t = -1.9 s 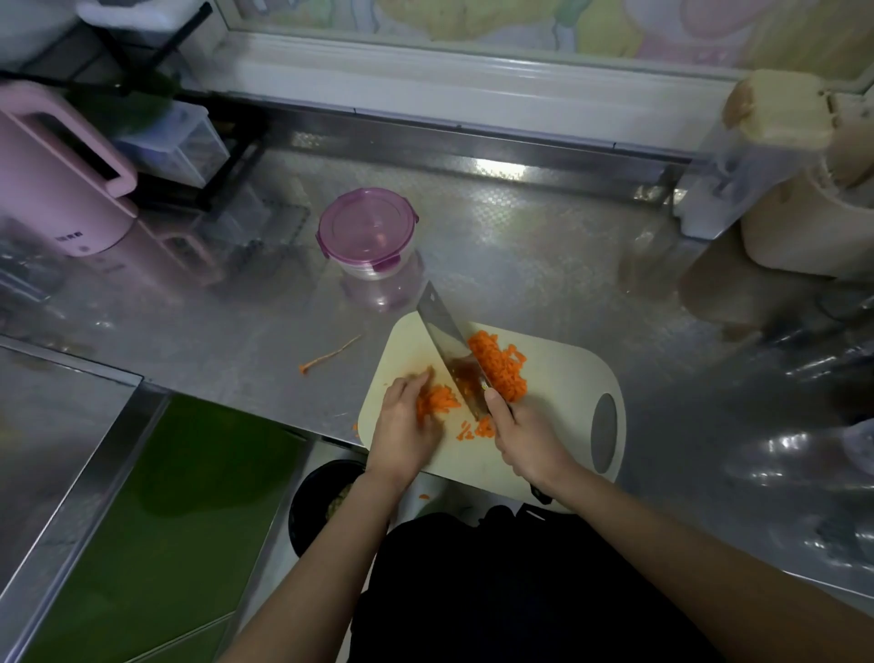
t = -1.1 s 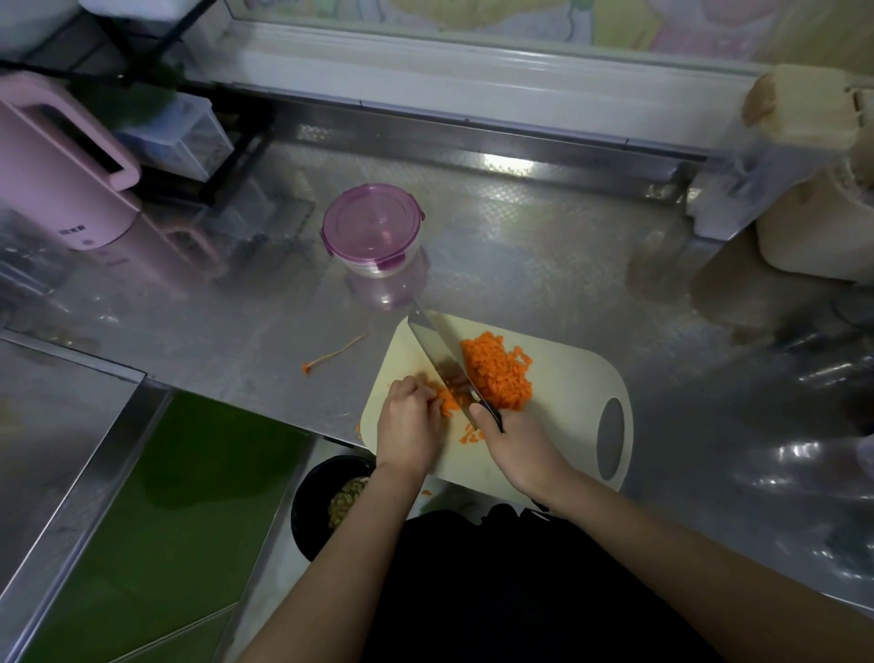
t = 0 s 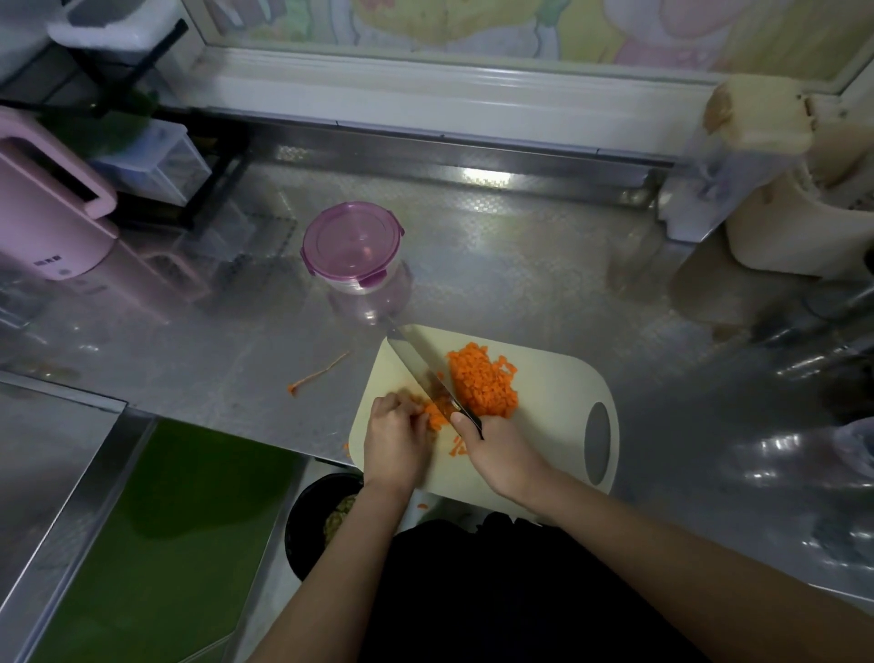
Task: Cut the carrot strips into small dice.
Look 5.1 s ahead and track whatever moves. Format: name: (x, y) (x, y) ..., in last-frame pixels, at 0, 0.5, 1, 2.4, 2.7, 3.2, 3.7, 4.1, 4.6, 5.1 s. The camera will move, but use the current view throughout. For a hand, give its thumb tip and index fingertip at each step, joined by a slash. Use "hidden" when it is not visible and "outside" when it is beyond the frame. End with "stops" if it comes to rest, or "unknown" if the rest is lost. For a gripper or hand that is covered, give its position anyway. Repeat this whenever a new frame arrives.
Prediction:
left hand: (419, 415)/(418, 411) (419, 412)/(417, 411) (422, 411)/(414, 413) (422, 434)/(415, 392) (442, 422)/(421, 388) (431, 420)/(410, 390) (418, 432)/(412, 408) (418, 444)/(412, 419) (421, 439)/(411, 405) (414, 434)/(409, 414)
right hand: (452, 412)/(474, 450) (452, 414)/(472, 454) (443, 418)/(459, 452) (462, 413)/(485, 456) (453, 408)/(471, 451) (454, 413)/(470, 455) (445, 421)/(458, 456) (442, 419)/(459, 447) (452, 400)/(468, 440) (442, 420)/(454, 460)

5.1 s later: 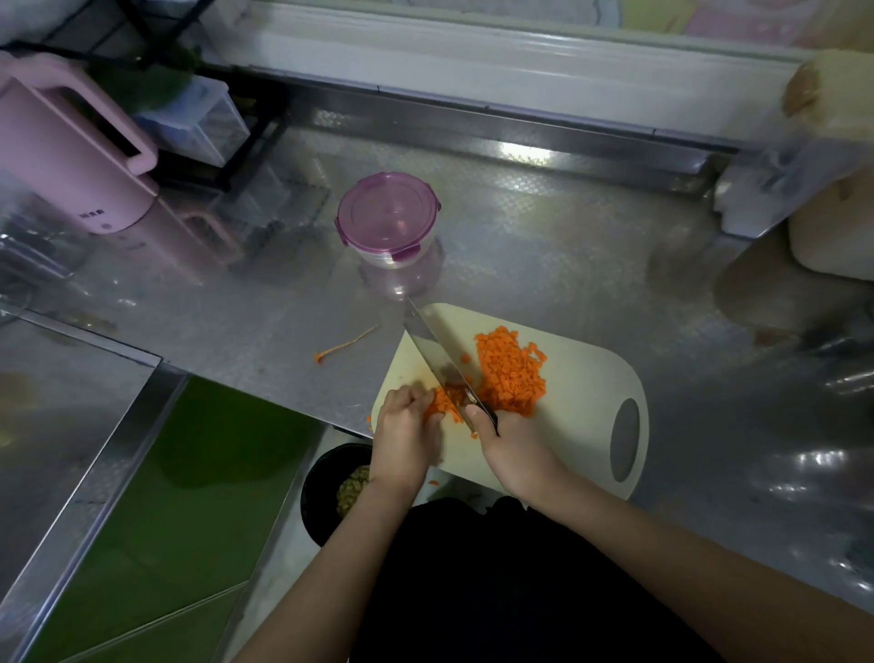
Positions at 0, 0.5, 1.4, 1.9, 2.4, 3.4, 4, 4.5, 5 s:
kitchen cleaver with black handle: (444, 365) (431, 367) (435, 358) (424, 380) (429, 375) (431, 376) (430, 371) (453, 358) (429, 377)
left hand: (437, 413)/(434, 393) (432, 410)/(432, 387) (438, 415)/(424, 384) (432, 409)/(430, 399) (432, 409)/(431, 402) (433, 401)/(429, 398) (431, 408)/(435, 398) (432, 420)/(434, 381) (430, 412)/(427, 411)
right hand: (467, 402)/(476, 443) (452, 400)/(468, 427) (463, 391)/(485, 435) (450, 406)/(472, 432) (451, 400)/(472, 436) (459, 409)/(482, 447) (456, 401)/(476, 437) (475, 396)/(493, 435) (457, 408)/(480, 448)

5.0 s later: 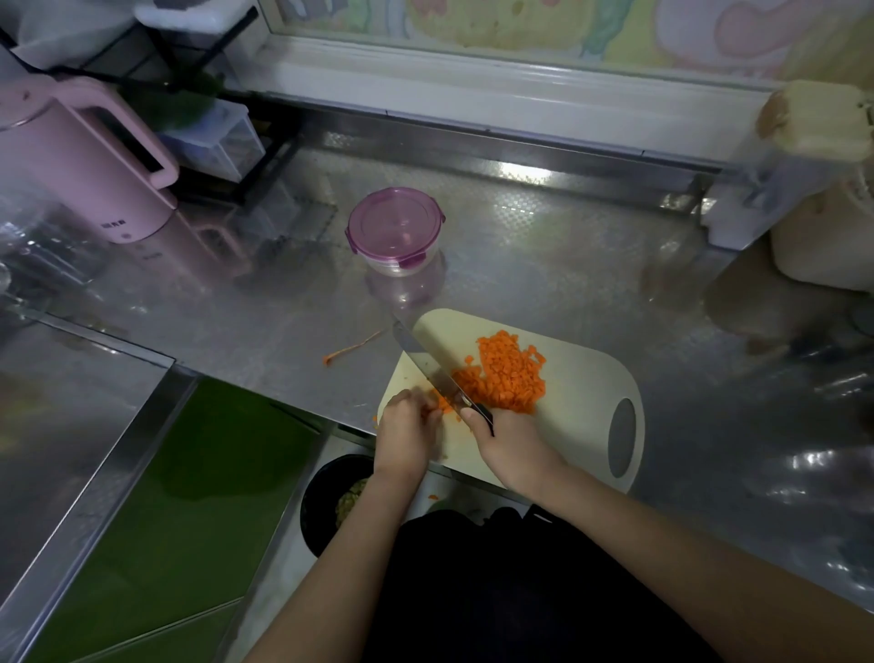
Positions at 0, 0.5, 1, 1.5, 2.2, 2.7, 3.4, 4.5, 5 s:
kitchen cleaver with black handle: (434, 373) (428, 378) (442, 359) (422, 382) (424, 373) (420, 380) (418, 375) (455, 364) (440, 375)
left hand: (434, 411)/(431, 410) (427, 407)/(429, 409) (439, 413)/(435, 403) (436, 415)/(429, 414) (433, 416)/(432, 410) (426, 424)/(424, 423) (424, 422)/(428, 420) (459, 407)/(446, 399) (453, 409)/(444, 409)
right hand: (460, 404)/(482, 441) (452, 406)/(471, 430) (467, 391)/(483, 429) (456, 414)/(479, 450) (455, 402)/(470, 436) (458, 417)/(481, 452) (448, 406)/(466, 440) (485, 400)/(500, 439) (472, 414)/(489, 446)

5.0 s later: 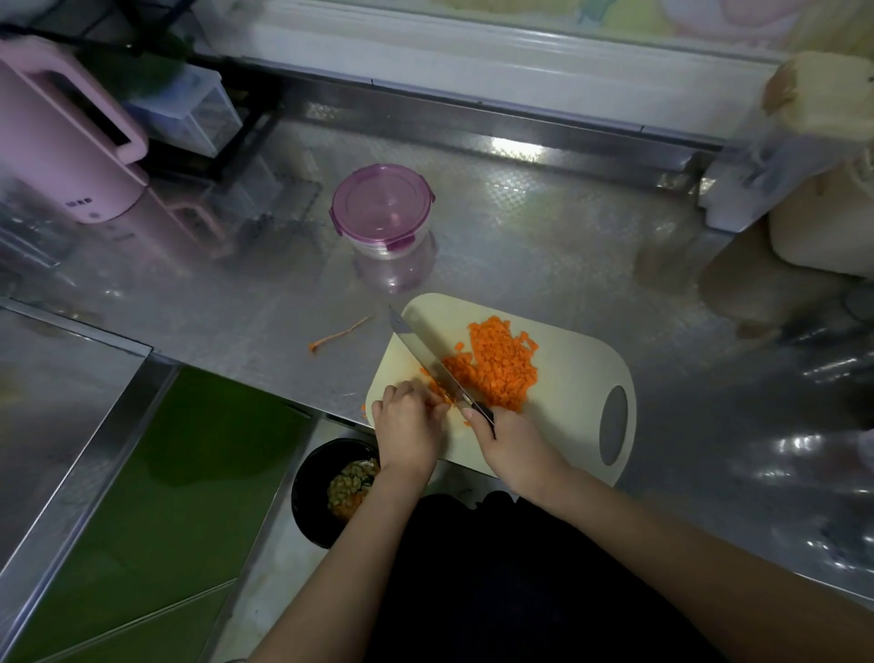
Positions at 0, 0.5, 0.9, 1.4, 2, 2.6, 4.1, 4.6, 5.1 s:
kitchen cleaver with black handle: (430, 364) (432, 361) (484, 326) (506, 307) (513, 322) (508, 315) (489, 395) (496, 394) (526, 384)
pile of diced carrot: (496, 364) (496, 364) (477, 377) (459, 370) (507, 401) (498, 373) (517, 344) (512, 333) (513, 349)
left hand: (443, 397)/(435, 397) (445, 399)/(438, 401) (425, 391)/(434, 365) (528, 373)/(508, 322) (489, 344)/(479, 305) (444, 315)/(446, 293) (514, 385)/(523, 323) (492, 327)/(483, 277) (532, 339)/(509, 288)
right hand: (463, 404)/(480, 436) (466, 397)/(478, 433) (516, 360)/(525, 402) (537, 348)/(537, 401) (552, 358)/(555, 410) (565, 347)/(570, 400) (517, 425)/(538, 427) (534, 434)/(552, 430) (558, 414)/(566, 405)

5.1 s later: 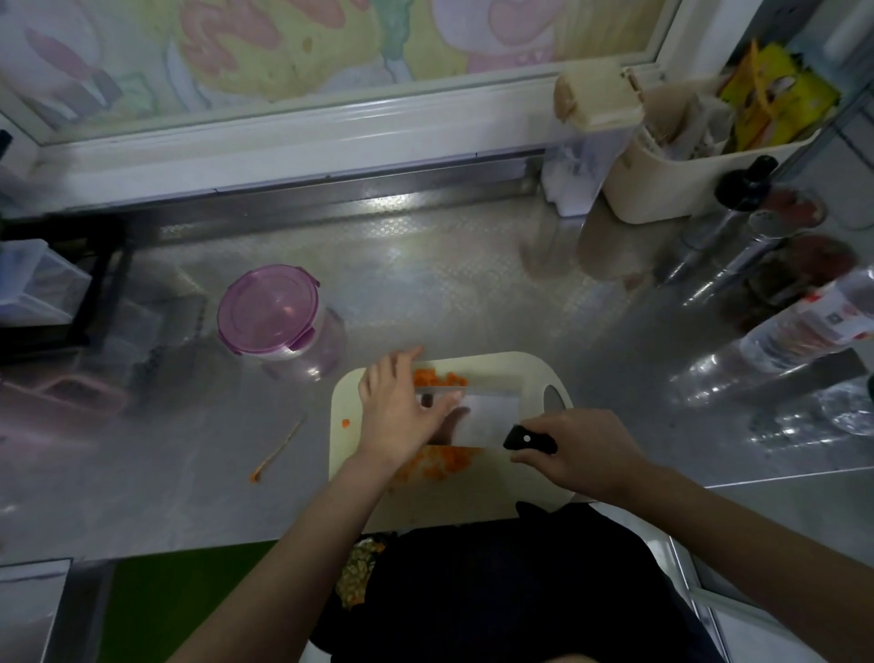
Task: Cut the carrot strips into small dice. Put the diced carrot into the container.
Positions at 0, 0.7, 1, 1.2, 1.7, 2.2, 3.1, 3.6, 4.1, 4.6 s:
kitchen cleaver with black handle: (471, 420) (468, 414) (496, 394) (525, 354) (559, 333) (553, 320) stops
purple clip-on lid: (269, 309) (269, 309) (269, 309) (269, 309) (269, 309) (269, 309) (269, 310) (276, 349) (284, 364) (290, 366)
clear round plastic container: (281, 332) (281, 332) (281, 332) (281, 332) (281, 332) (281, 332) (280, 327) (287, 360) (293, 373) (299, 374)
pile of diced carrot: (437, 417) (436, 437) (436, 437) (444, 421) (445, 420) (431, 435) stops
left hand: (457, 385)/(419, 344) (412, 360)/(376, 340) (360, 373)/(362, 358) (407, 391)/(411, 370) (418, 405)/(417, 381) (367, 441)/(372, 421) (222, 320)/(236, 335) (262, 372)/(266, 402) (243, 377)/(241, 399) (242, 358)/(233, 386)
right hand: (505, 446)/(510, 431) (521, 452)/(526, 448) (551, 439)/(559, 445) (566, 408)/(568, 412) (573, 395)/(573, 379) (512, 446)/(498, 408) (294, 302)/(306, 321) (317, 335)/(321, 343) (322, 336)/(326, 343) (323, 330)/(331, 338)

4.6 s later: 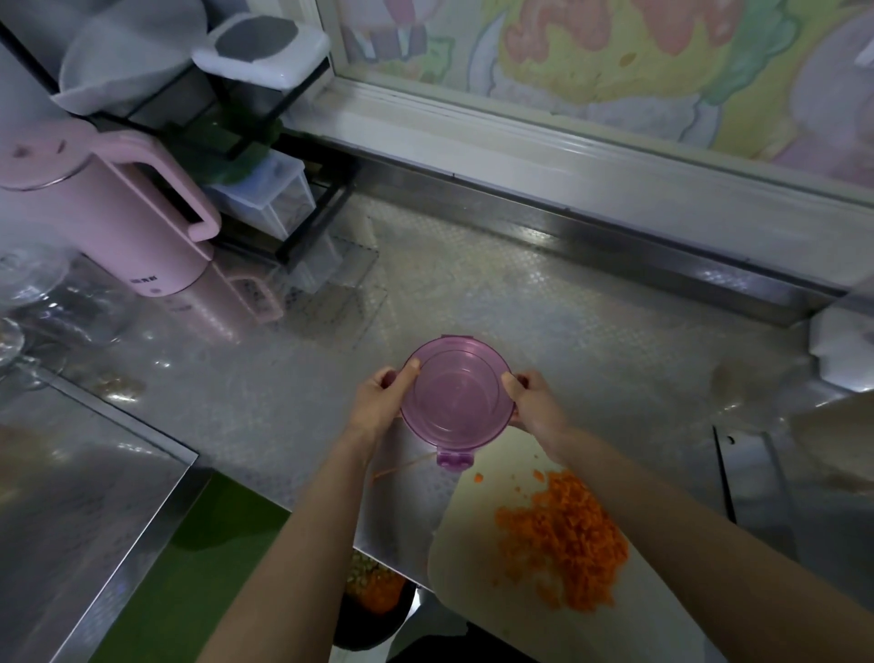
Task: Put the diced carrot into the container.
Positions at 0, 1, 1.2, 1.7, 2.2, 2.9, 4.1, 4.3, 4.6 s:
cream cutting board: (576, 567) (576, 567) (576, 567) (576, 567) (576, 567) (576, 567) (576, 567) (599, 578) (608, 596)
purple clip-on lid: (457, 392) (447, 428) (443, 429) (432, 438) (407, 374) (302, 410) (317, 448) stops
clear round plastic container: (457, 401) (447, 434) (443, 436) (433, 445) (417, 436) (414, 431) (453, 577) stops
left hand: (417, 359)/(400, 385) (442, 361)/(441, 381) (424, 366)/(419, 378) (383, 368)/(381, 394) (315, 328)/(334, 341) (252, 457)/(265, 450) (464, 528)/(459, 514) (464, 516)/(452, 513) (468, 525)/(482, 552)
right hand: (504, 373)/(506, 383) (489, 394)/(488, 398) (481, 392)/(482, 396) (480, 410)/(485, 428) (504, 419)/(494, 425) (458, 435)/(455, 426) (626, 576)/(637, 524) (628, 582)/(645, 527) (644, 595)/(648, 534)

